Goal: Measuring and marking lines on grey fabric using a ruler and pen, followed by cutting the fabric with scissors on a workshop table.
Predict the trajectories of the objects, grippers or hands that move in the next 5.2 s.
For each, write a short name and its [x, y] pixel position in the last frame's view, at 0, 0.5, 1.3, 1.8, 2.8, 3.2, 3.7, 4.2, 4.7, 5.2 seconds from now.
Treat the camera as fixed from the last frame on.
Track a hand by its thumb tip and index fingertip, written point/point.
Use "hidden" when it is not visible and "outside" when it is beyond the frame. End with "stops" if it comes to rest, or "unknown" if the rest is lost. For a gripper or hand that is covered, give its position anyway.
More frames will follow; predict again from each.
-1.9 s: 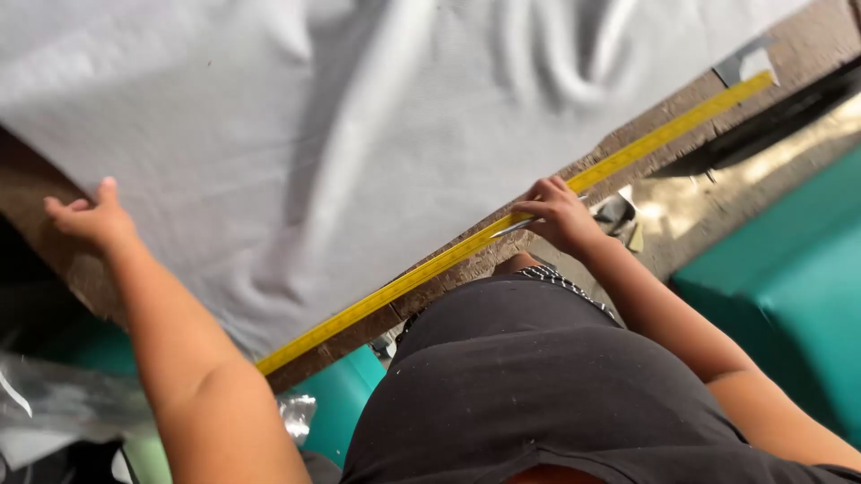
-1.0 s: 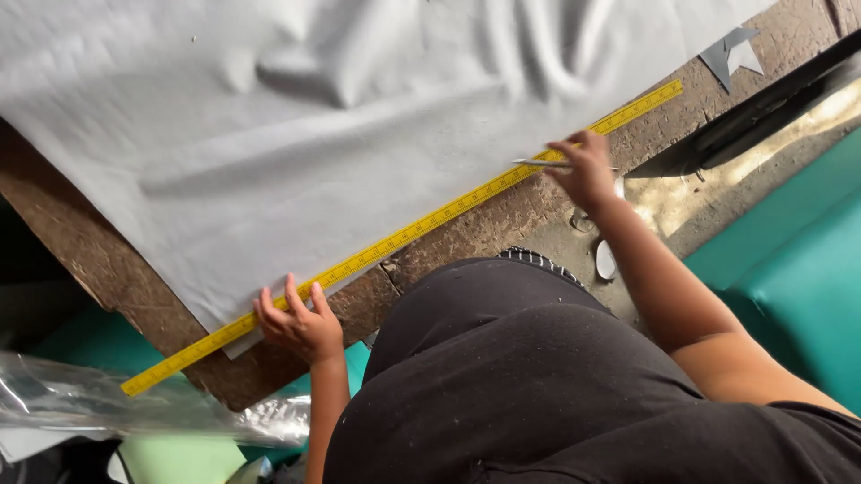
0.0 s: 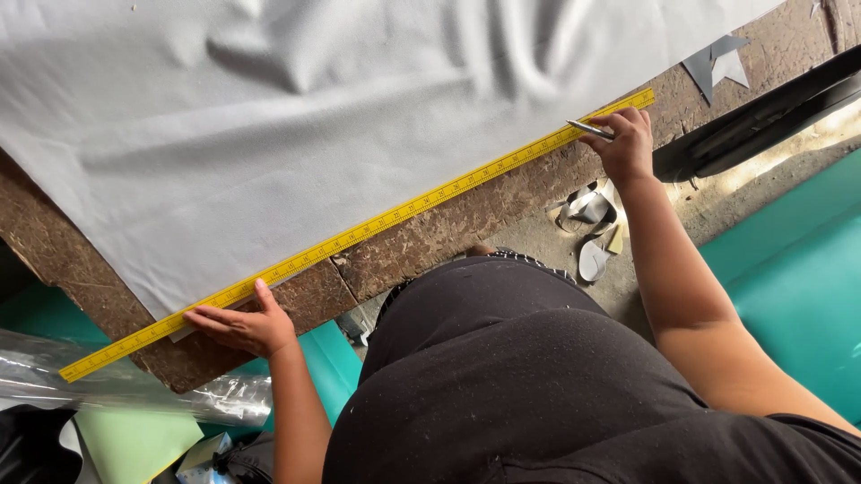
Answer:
long yellow ruler: [366, 230] [364, 228] [350, 242] [340, 248] [330, 255] [337, 251] [348, 247] [364, 230] outside outside
ballpoint pen with black cap: [600, 133] [520, 87] [203, 289] [202, 279] [331, 257] [511, 184] [470, 210] [479, 181] outside outside
left hand: [258, 277]/[194, 306] [264, 274]/[186, 309] [264, 285]/[188, 314] [272, 282]/[192, 318] [263, 285]/[189, 319] [267, 282]/[189, 317] [270, 281]/[194, 315] [275, 273]/[210, 293] [486, 193]/[488, 198] [494, 160]/[493, 171]
right hand: [580, 137]/[593, 119] [517, 102]/[506, 73] [164, 301]/[158, 299] [167, 291]/[160, 290] [308, 272]/[311, 268] [500, 190]/[495, 184] [441, 214]/[433, 210] [461, 191]/[464, 189] outside outside

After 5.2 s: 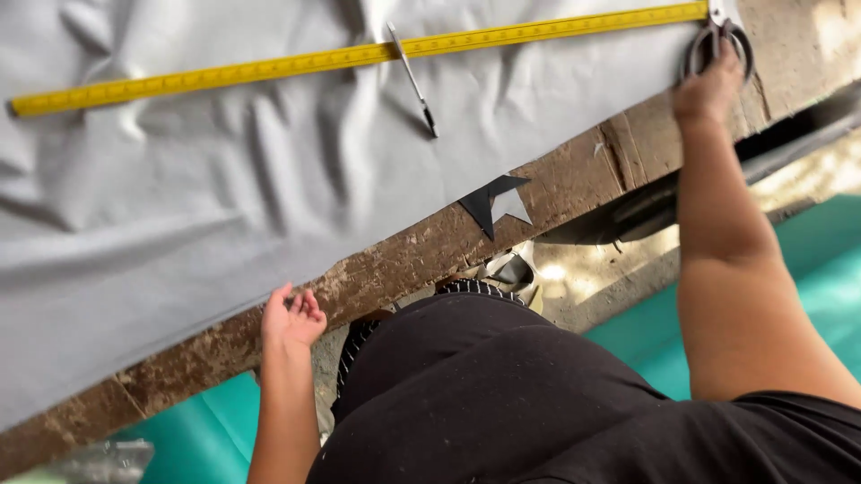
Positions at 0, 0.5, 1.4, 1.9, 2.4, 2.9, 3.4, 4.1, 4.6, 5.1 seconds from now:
scissors with maroon handles: [717, 27] [715, 77] [343, 275] [327, 278] [284, 303] [209, 352] [171, 370] [138, 384] [71, 412] outside
narrow strip of grey fabric: hidden hidden hidden hidden hidden [338, 307] [297, 338] [257, 349] [240, 350] [224, 345]
left hand: [292, 286]/[300, 291] [289, 286]/[287, 283] [341, 268]/[348, 269] [340, 274]/[346, 274] [346, 281]/[352, 283] [354, 306]/[361, 305] [281, 354]/[285, 345] [193, 354]/[203, 354] [194, 358]/[205, 357] [205, 366]/[211, 368]
right hand: [701, 81]/[728, 39] [680, 108]/[693, 109] [378, 275]/[391, 254] [369, 283]/[371, 252] [332, 301]/[332, 265] [270, 344]/[277, 314] [243, 351]/[251, 333] [209, 367]/[230, 337] [160, 392]/[174, 361] [90, 425]/[122, 387]

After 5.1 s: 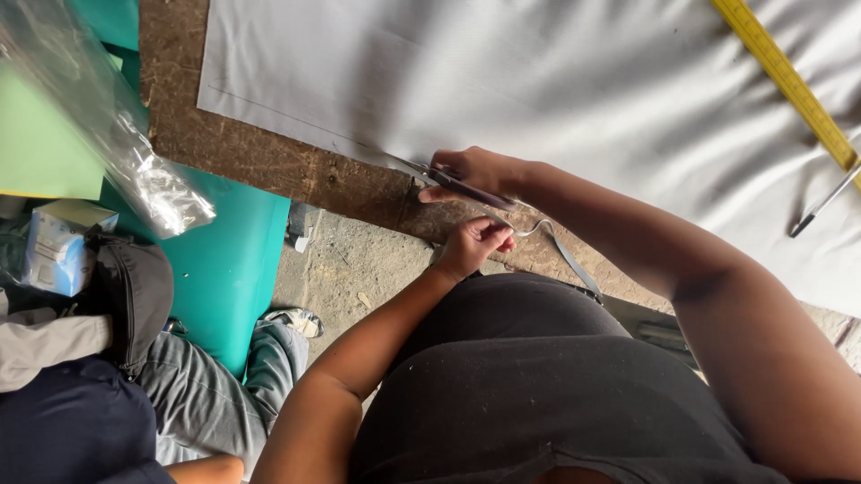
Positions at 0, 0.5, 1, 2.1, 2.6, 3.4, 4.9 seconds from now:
long yellow ruler: [815, 116] [815, 116] [815, 116] [815, 116] [686, 112] [554, 46] [74, 242]
ballpoint pen with black cap: [834, 194] [834, 194] [834, 194] [834, 194] [834, 194] [743, 271] [691, 285]
scissors with maroon handles: [430, 172] [350, 143] [256, 112] outside outside outside outside
narrow strip of grey fabric: [538, 226] [508, 233] [469, 223] outside outside hidden hidden
left hand: [510, 229]/[511, 234] [512, 237]/[515, 239] [515, 247]/[516, 250] outside [738, 125]/[780, 97] [702, 111]/[703, 86] outside
right hand: [417, 201]/[432, 182] [333, 169]/[356, 156] [226, 149]/[265, 129] outside unknown

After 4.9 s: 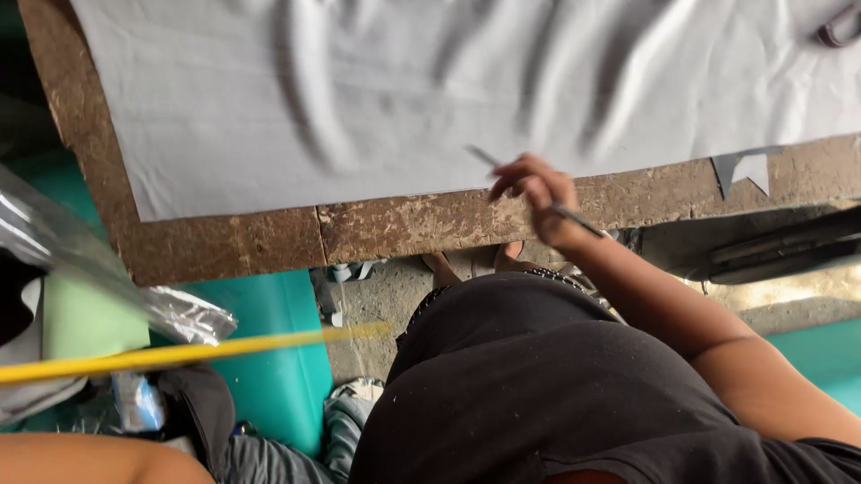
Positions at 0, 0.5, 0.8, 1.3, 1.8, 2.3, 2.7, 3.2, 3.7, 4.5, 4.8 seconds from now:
long yellow ruler: [54, 368] [385, 342] [390, 337] [385, 327] [384, 328] [488, 300] [589, 293] [611, 295] [618, 302] [708, 275] [781, 269]
ballpoint pen with black cap: [538, 192] [576, 139] [463, 140] [407, 146] [373, 150] [720, 78] outside [755, 94] [665, 108] outside outside
left hand: [12, 165]/[62, 151] [381, 343]/[393, 349] [387, 344]/[398, 355] [385, 338]/[391, 347] [384, 338]/[389, 348] [494, 307]/[491, 323] [606, 302]/[606, 311] [633, 304]/[633, 311] [639, 306]/[640, 312] [731, 279]/[727, 295] [815, 269]/[806, 283]
right hand: [517, 183]/[487, 176] [529, 109]/[520, 118] [410, 144]/[418, 143] [374, 159]/[372, 150] [357, 158]/[366, 158] [680, 52]/[674, 55] [816, 57]/[813, 55] [715, 101]/[713, 95] [647, 118]/[654, 124] outside outside

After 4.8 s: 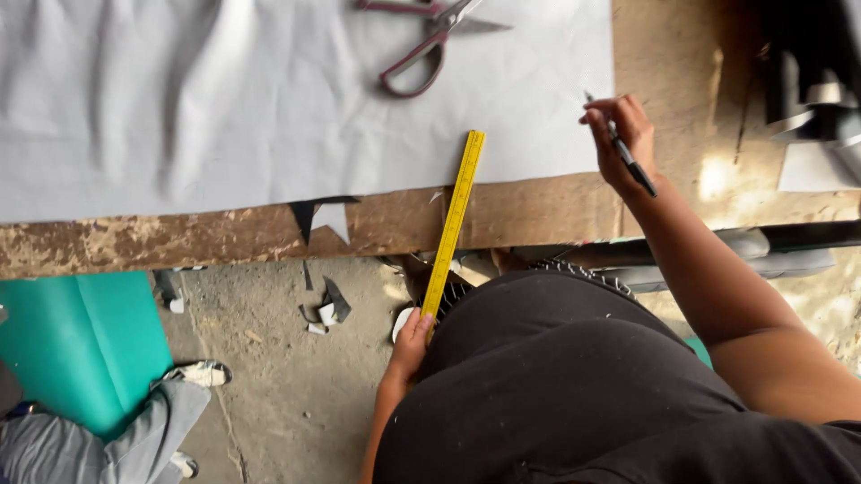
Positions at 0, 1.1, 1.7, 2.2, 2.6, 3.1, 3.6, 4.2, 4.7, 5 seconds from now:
long yellow ruler: [430, 307] [474, 305] [241, 279] [80, 196] [35, 184] [7, 182] outside [13, 184] [6, 180] [13, 182]
ballpoint pen with black cap: [620, 145] [515, 121] [488, 214] [291, 199] [317, 199] [245, 170] [85, 180] [135, 211] [129, 201] outside
left hand: [430, 312]/[433, 324] [474, 317]/[481, 321] [353, 248]/[339, 251] [3, 191]/outside outside outside outside outside outside outside
right hand: [589, 108]/[585, 106] [491, 135]/[492, 134] [450, 218]/[443, 194] [274, 196]/[266, 178] [302, 179]/[299, 164] [223, 135]/[234, 124] [80, 155]/[74, 150] [137, 186]/[126, 178] [124, 178]/[123, 170] outside

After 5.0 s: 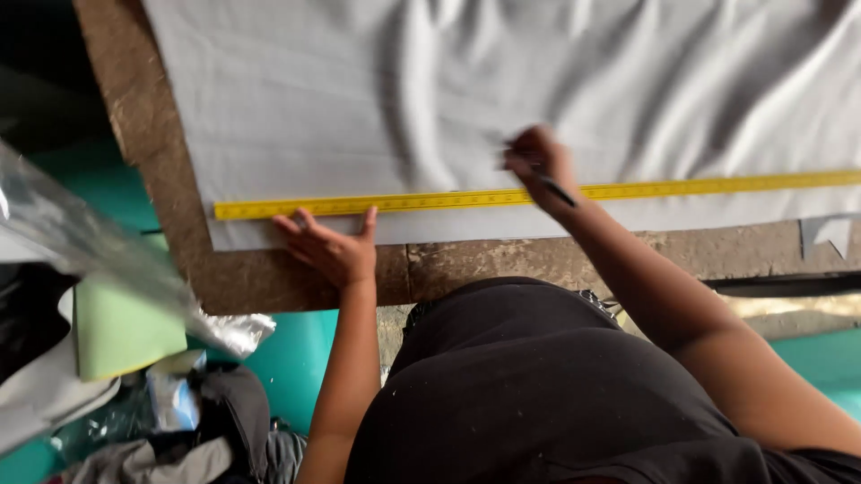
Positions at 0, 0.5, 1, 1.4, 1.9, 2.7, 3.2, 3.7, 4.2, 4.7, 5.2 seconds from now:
long yellow ruler: [538, 195] [542, 196] [656, 203] [828, 189] outside [813, 178] [805, 181] [854, 187] [752, 200] [392, 321] [383, 312]
ballpoint pen with black cap: [542, 175] [407, 188] outside outside outside [816, 170] outside outside outside [675, 207] [531, 169]
left hand: [377, 208]/[298, 208] [366, 211]/[298, 208] [436, 214]/[375, 214] [608, 200]/[563, 202] [650, 194]/[605, 195] [659, 189]/[609, 195] [655, 191]/[610, 199] [682, 198]/[688, 176] [693, 228]/[674, 221] [399, 354]/[405, 355] [383, 344]/[392, 348]
right hand: [504, 163]/[507, 146] [395, 191]/[410, 197] outside/[858, 184] outside outside [812, 168]/[796, 172] outside outside outside [665, 215]/[638, 179] [505, 173]/[495, 149]

